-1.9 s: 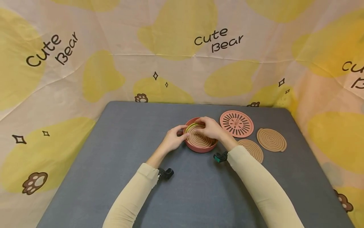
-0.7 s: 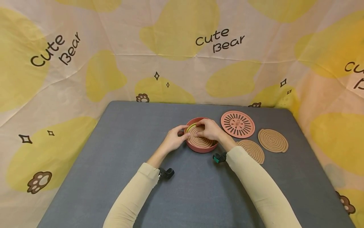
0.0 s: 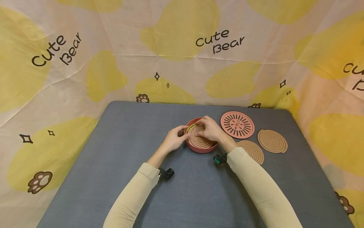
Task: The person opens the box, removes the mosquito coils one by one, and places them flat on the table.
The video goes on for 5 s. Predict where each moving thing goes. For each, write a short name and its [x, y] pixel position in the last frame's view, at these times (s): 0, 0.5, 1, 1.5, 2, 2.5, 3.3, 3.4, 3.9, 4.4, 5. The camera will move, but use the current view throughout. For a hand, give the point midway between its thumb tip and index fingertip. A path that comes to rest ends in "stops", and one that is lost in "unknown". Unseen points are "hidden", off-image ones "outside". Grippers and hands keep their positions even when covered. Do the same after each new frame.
tan spiral mosquito coil: [201, 137] [201, 137] [202, 136] [205, 131] [209, 129] [224, 131] [255, 143] [260, 145] [277, 157] [282, 165] [281, 169]
right hand: [193, 129] [194, 128] [195, 127] [200, 121] [204, 117] [219, 120] [253, 132] [257, 134] [276, 145] [278, 153] [275, 157]

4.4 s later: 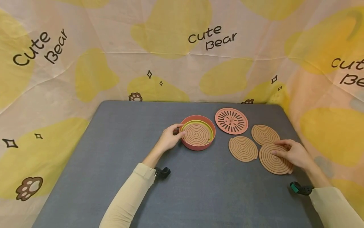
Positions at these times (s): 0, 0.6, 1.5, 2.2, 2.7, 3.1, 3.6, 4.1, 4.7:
right hand: [271, 148] [268, 151] [258, 142] [230, 131] [216, 129] [210, 130] stops

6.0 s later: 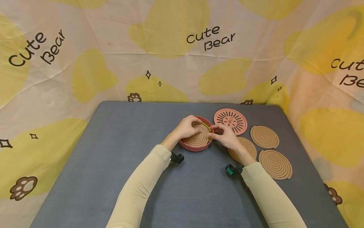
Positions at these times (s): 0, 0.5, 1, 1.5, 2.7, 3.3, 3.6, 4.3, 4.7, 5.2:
tan spiral mosquito coil: [196, 135] [196, 135] [194, 134] [190, 127] [161, 126] [163, 134] stops
left hand: [200, 127] [200, 127] [198, 123] [191, 116] [161, 115] [163, 124] [165, 125] [172, 120] [183, 118] [195, 117]

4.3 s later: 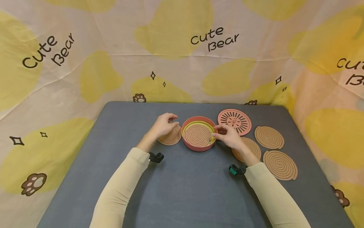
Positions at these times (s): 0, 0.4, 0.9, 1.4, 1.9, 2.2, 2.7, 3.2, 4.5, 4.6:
left hand: [176, 120] [187, 117] [198, 117] [203, 121] [203, 124] [203, 125] [205, 127] [204, 126] [200, 120] [199, 118]

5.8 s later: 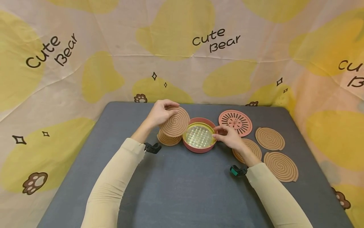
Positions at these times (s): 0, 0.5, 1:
tan spiral mosquito coil: [175, 122] [158, 121] [146, 124]
left hand: [177, 108] [159, 108] [145, 111]

